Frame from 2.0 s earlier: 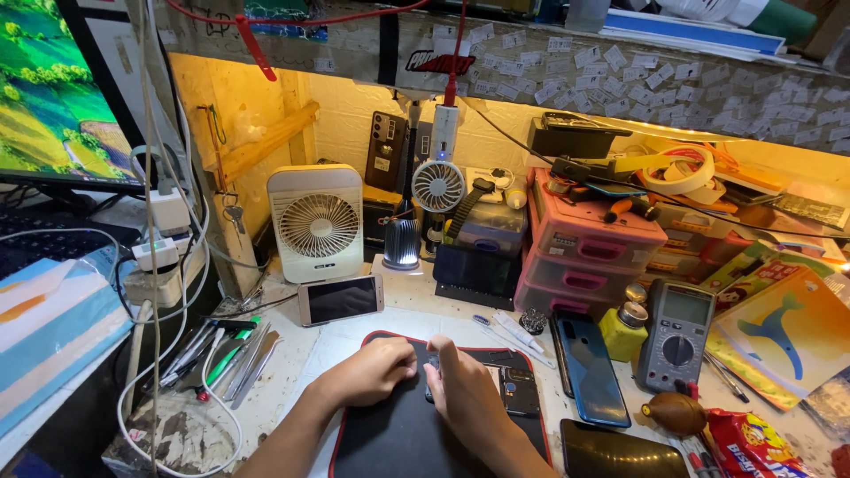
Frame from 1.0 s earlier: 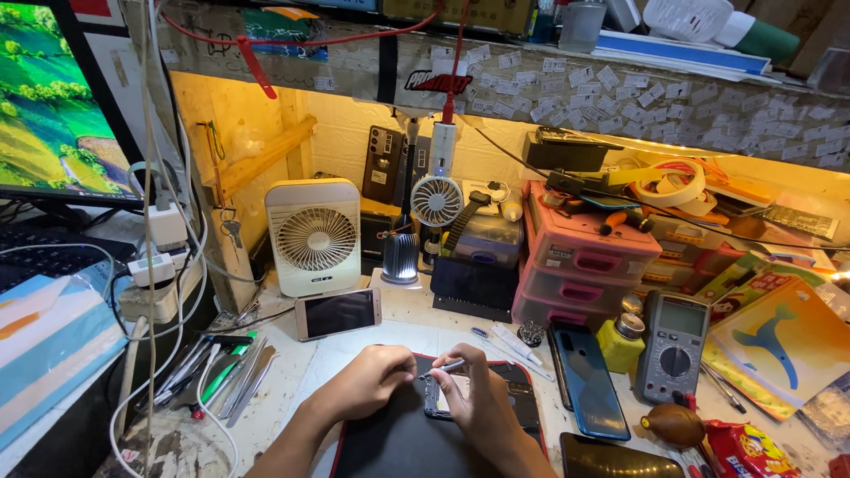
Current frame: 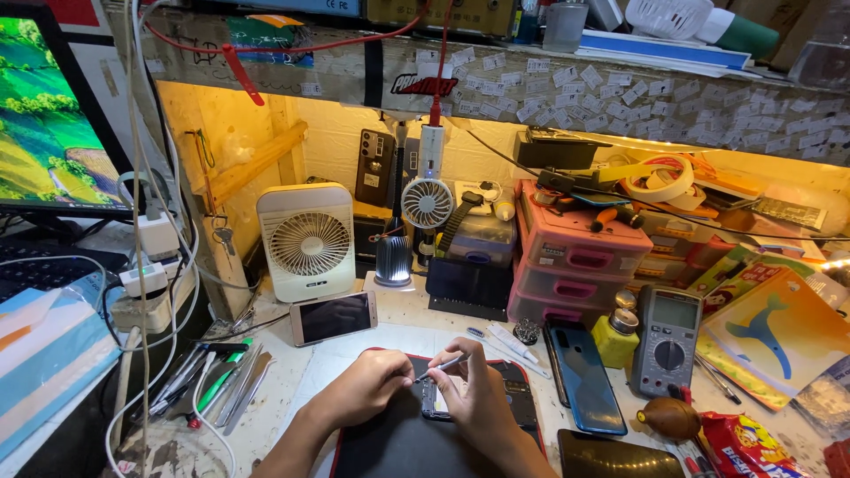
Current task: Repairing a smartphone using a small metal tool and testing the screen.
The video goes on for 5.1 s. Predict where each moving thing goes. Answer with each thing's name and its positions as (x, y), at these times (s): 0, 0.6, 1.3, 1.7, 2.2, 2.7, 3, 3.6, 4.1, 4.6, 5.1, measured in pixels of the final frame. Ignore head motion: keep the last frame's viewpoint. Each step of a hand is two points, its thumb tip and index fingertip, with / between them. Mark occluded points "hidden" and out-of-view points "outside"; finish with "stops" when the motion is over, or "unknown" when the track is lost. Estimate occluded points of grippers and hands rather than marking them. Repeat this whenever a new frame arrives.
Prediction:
small silver precision screwdriver: (442, 366) (440, 368) (439, 372) (437, 370) (438, 370) (434, 374) (434, 373) (438, 373) (441, 374) (440, 373) (426, 376)
left hand: (408, 380)/(407, 386) (407, 381)/(404, 388) (408, 385)/(411, 390) (410, 388)/(412, 390) (412, 397)/(409, 393) (406, 393)/(406, 394) (404, 393)/(405, 394) (392, 381)/(413, 369) stops
right hand: (433, 375)/(449, 352) (434, 379)/(443, 354) (431, 382)/(438, 355) (432, 381)/(438, 354) (430, 383)/(436, 352) (430, 385)/(432, 355) (427, 386)/(431, 357) (428, 389)/(431, 355) (430, 389)/(432, 357) (429, 391)/(430, 358) (407, 395)/(414, 355)

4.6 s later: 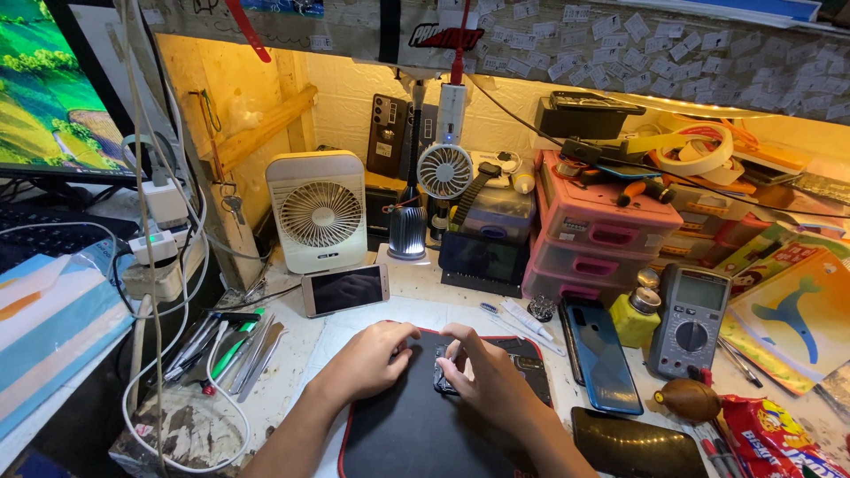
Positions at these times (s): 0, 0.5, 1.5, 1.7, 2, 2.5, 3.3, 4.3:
small silver precision screwdriver: (453, 352) (439, 354) (443, 337) (453, 344) (448, 346) (452, 345) (455, 352) (433, 355)
left hand: (407, 352)/(420, 339) (407, 353)/(418, 344) (409, 353)/(414, 351) (408, 353)/(412, 353) stops
right hand: (441, 369)/(443, 336) (419, 372)/(427, 333) (437, 359)/(424, 331) (441, 358)/(442, 312) (438, 357)/(437, 324) (444, 364)/(441, 323) (443, 369)/(447, 334) (421, 370)/(419, 331)

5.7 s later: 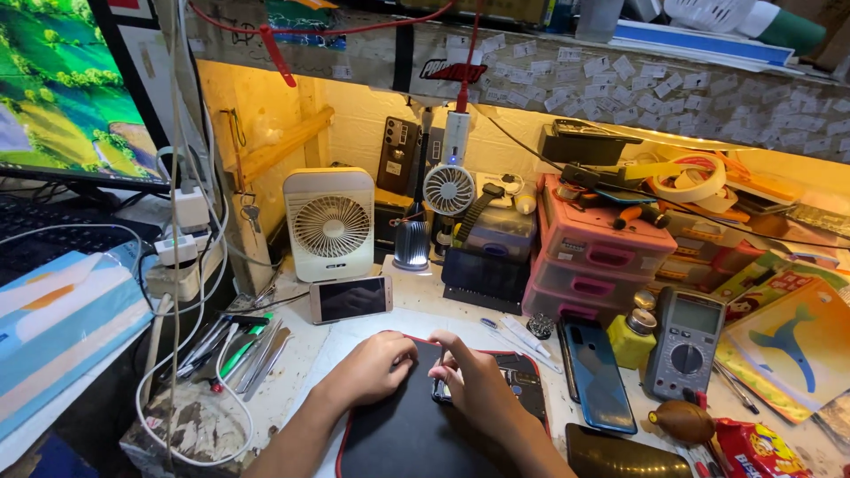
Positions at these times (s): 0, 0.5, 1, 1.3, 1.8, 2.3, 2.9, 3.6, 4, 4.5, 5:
small silver precision screwdriver: (441, 360) (460, 345) (451, 353) (480, 333) (494, 327) (475, 331) (435, 299) (450, 308) (467, 326) (458, 331) (466, 327)
left hand: (408, 361)/(412, 363) (408, 369)/(435, 376) (407, 370)/(432, 376) (392, 346)/(407, 348) (391, 352)/(410, 340) (408, 347)/(435, 342) (400, 334)/(413, 338) (414, 329)/(408, 323) (436, 350)/(426, 334) (430, 344)/(429, 343) (426, 337)/(426, 340)
right hand: (439, 370)/(431, 341) (450, 357)/(458, 322) (443, 364)/(444, 329) (468, 340)/(491, 308) (483, 330)/(504, 306) (466, 335)/(479, 317) (431, 302)/(437, 289) (443, 311)/(455, 302) (461, 323)/(476, 317) (454, 330)/(471, 324) (459, 325)/(476, 317)

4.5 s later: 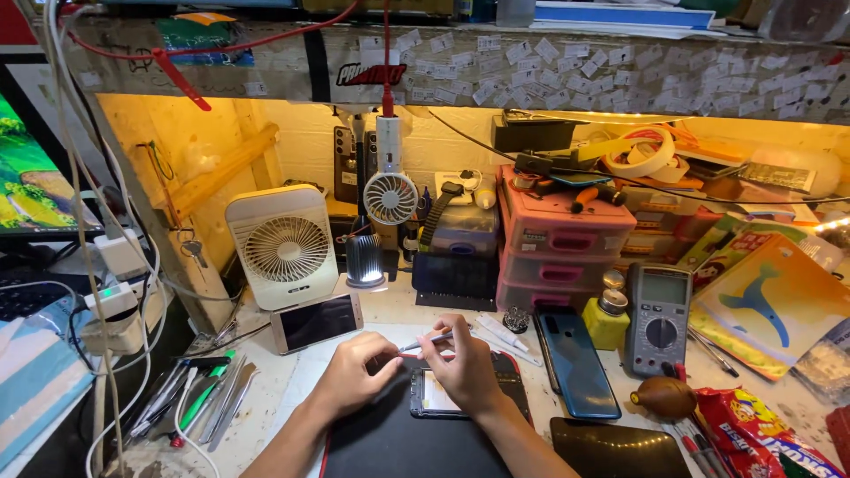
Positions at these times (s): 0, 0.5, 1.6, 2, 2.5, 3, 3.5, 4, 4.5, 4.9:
small silver precision screwdriver: (424, 343) (430, 338) (423, 344) (412, 363) stops
left hand: (398, 360)/(397, 359) (393, 353)/(394, 357) (382, 354)/(397, 355) stops
right hand: (419, 342)/(435, 334) (423, 337)/(440, 326) (415, 352)/(421, 317) (405, 371)/(396, 347) (404, 374)/(396, 347) (391, 381)/(400, 348) (394, 380)/(399, 340) (407, 372)/(397, 338) (401, 379)/(391, 346) (407, 375)/(396, 343)

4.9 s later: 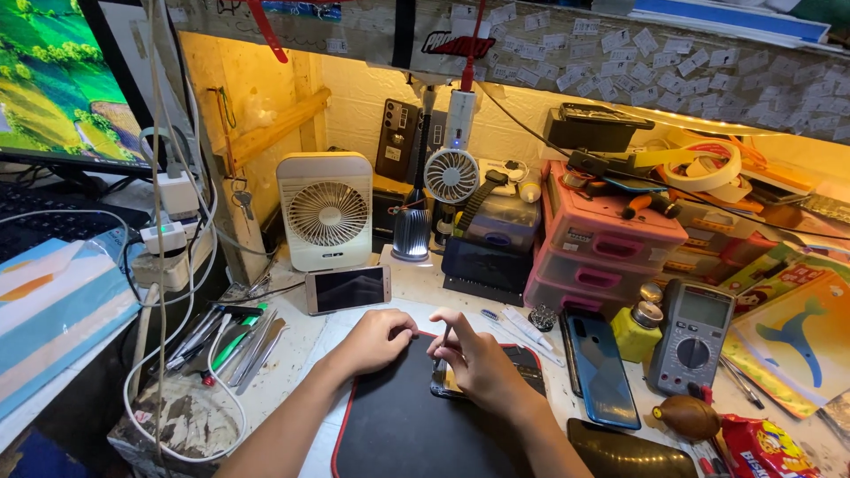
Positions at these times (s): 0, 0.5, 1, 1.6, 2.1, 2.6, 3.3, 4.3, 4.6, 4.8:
opened black smartphone: (489, 380) (489, 380) (489, 380) (489, 380) (489, 380) (489, 380) (489, 380) (471, 359) (470, 358) (471, 350)
small silver precision screwdriver: (444, 340) (443, 340) (447, 338) (444, 321) (447, 324) (447, 327) (451, 330) (439, 320) stops
left hand: (406, 332)/(416, 337) (406, 332)/(417, 337) (407, 336)/(418, 340) (414, 331)/(414, 336) (410, 333)/(411, 334) (412, 333)/(412, 333) (404, 337)/(421, 307) (418, 350)/(420, 354) (417, 350)/(419, 354) (418, 351)/(427, 347)
right hand: (438, 355)/(431, 322) (433, 353)/(435, 319) (435, 353)/(436, 319) (442, 334)/(455, 312) (459, 328)/(461, 309) (460, 328)/(463, 315) (479, 334)/(477, 331) (455, 397)/(454, 328) (454, 397)/(453, 327) (453, 383)/(452, 318)

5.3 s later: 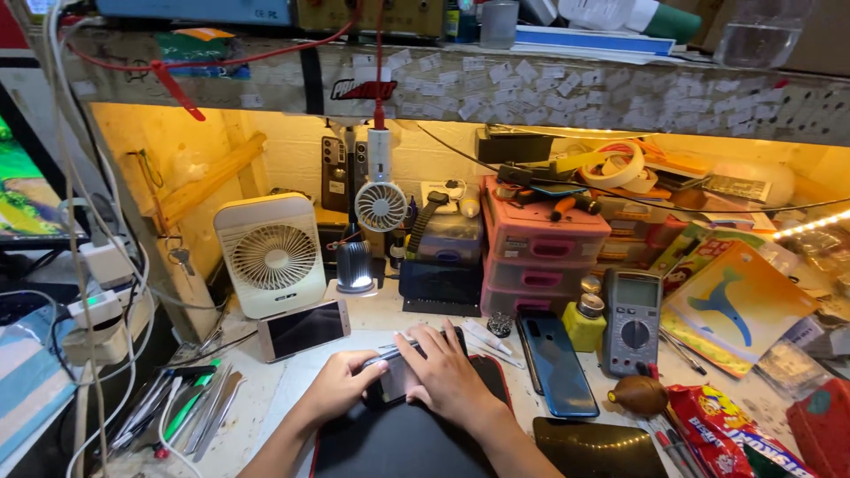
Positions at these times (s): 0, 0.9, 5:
opened black smartphone: (414, 364) (381, 371) hidden
blue phone back cover: (558, 365) (558, 365) (363, 349)
left hand: (384, 363)/(377, 379) (383, 365)/(396, 373) (338, 385)/(358, 341)
right hand: (409, 396)/(394, 334) (401, 359)/(397, 351) (358, 391)/(358, 365)

